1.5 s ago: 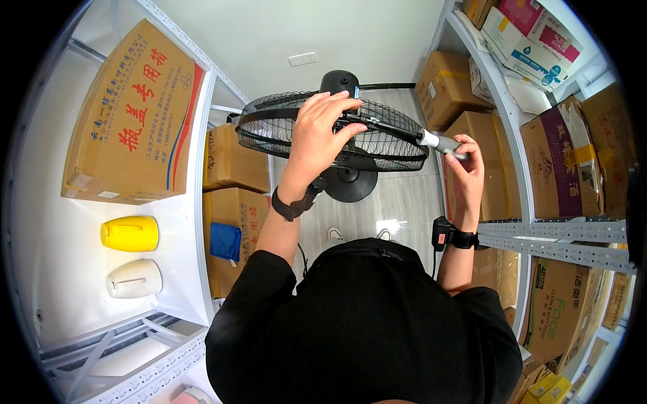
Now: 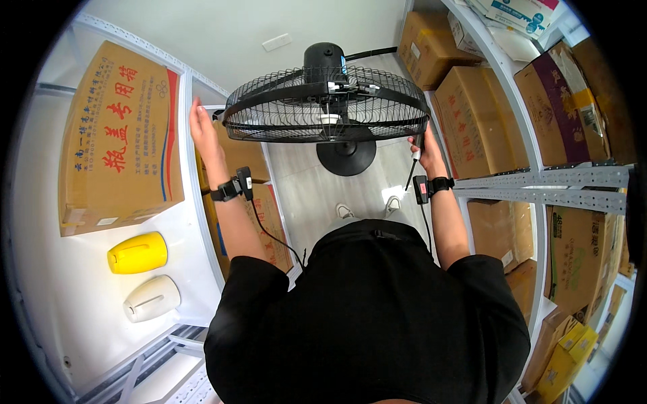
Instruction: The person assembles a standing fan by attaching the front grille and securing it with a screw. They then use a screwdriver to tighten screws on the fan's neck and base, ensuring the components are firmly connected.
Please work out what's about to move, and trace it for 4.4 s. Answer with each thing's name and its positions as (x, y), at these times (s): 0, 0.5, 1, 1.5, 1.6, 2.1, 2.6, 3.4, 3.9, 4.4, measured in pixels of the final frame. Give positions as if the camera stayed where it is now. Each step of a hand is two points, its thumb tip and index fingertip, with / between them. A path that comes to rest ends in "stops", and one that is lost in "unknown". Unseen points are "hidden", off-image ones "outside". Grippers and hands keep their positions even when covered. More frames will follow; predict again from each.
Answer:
grey-handled screwdriver: (417, 157) (412, 164) (411, 165) (409, 166) (410, 169) (406, 179) (401, 178) (370, 196) (343, 201) (326, 178)
black front fan grille: (328, 119) (329, 123) (328, 123) (329, 125) (330, 127) (326, 146) (323, 165) (313, 243) (296, 251) (292, 233)
left hand: (200, 107)/(199, 98) (217, 115)/(232, 109) (215, 120)/(232, 113) (217, 119)/(232, 114) (218, 119)/(232, 113) (221, 132)/(236, 125) (219, 168)/(238, 163) (255, 300)/(259, 292) (267, 317)/(264, 307) (292, 300)/(283, 290)
right hand: (429, 119)/(415, 123) (431, 128)/(418, 131) (423, 131)/(415, 134) (426, 133)/(415, 133) (427, 137)/(417, 136) (425, 146)/(413, 144) (415, 144)/(401, 146) (354, 153)/(340, 152) (320, 155)/(307, 157) (305, 145)/(304, 147)

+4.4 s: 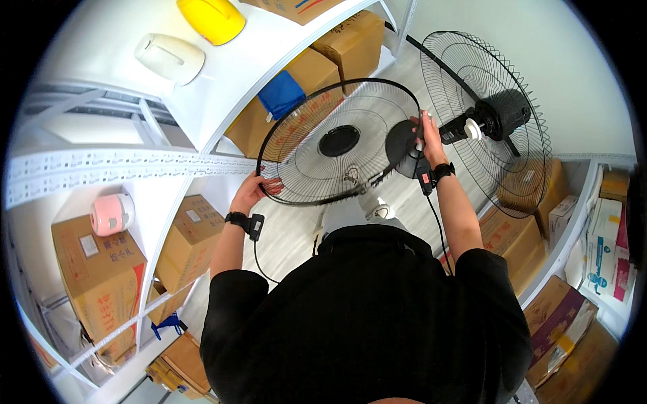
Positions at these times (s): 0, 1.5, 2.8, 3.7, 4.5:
grey-handled screwdriver: (420, 144) (445, 243) (269, 146) (263, 131) (263, 131)
black front fan grille: (339, 141) (346, 45) stops
white fan blade cap: (472, 129) (472, 129) (472, 129) (472, 129) (484, 145)
left hand: (268, 182)/(270, 168) (312, 74)/(304, 65) (265, 141)/(260, 138) (311, 116)/(307, 103) (476, 74)/(490, 73)
right hand: (425, 112)/(418, 112) (442, 237)/(446, 241) (418, 197)/(419, 195) (478, 140)/(472, 138) (487, 155)/(477, 142)

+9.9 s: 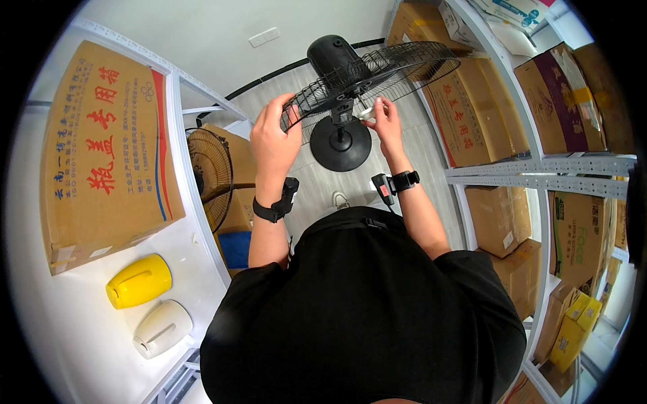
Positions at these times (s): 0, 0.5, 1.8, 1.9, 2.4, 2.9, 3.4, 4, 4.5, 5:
right hand: (376, 101)/(379, 99) (369, 103)/(380, 97) (376, 100)/(385, 97) (378, 98)/(381, 97) (365, 107)/(382, 99) (369, 104)/(365, 107) (364, 110)/(369, 108) (363, 108)/(371, 104) (375, 105)/(379, 103) (379, 103)/(386, 100)

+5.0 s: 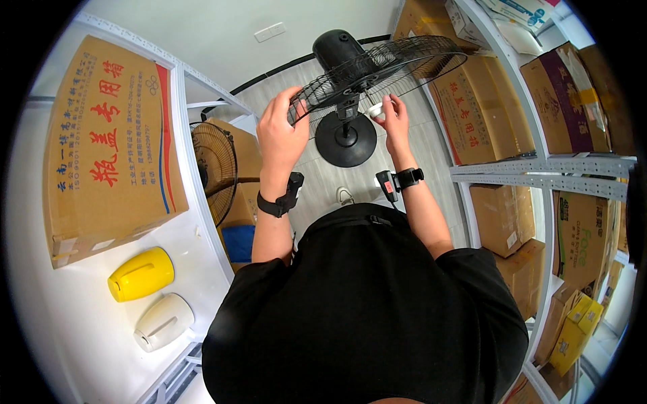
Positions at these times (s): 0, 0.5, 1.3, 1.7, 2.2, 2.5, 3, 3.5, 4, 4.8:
right hand: (383, 98)/(390, 95) (365, 108)/(378, 100) (379, 99)/(372, 103) (371, 102)/(374, 99) (383, 99)/(382, 98) (369, 104)/(378, 100) (369, 103)/(378, 98) (391, 97)/(380, 101) (374, 101)/(376, 101) (385, 98)/(380, 99)

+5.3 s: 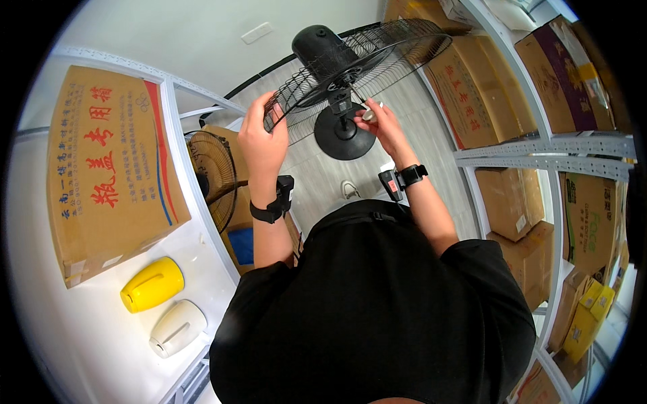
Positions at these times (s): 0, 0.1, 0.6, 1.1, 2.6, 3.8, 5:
white fan blade cap: (371, 114) (389, 117) (475, 139) (494, 131) (509, 138) stops
black standing fan with rear grille: (339, 74) (345, 73) (366, 70) (340, 78) stops
left hand: (278, 108)/(271, 95) (277, 108)/(269, 94) (298, 89)/(284, 60) (263, 87)/(247, 75) (284, 154)/(236, 107) (285, 123)/(268, 95) (288, 126)/(268, 98)
right hand: (371, 100)/(366, 105) (388, 105)/(382, 110) (477, 129)/(481, 132) (491, 127)/(502, 130) (427, 62)/(448, 49) (354, 72)/(348, 81) (353, 75)/(343, 85)

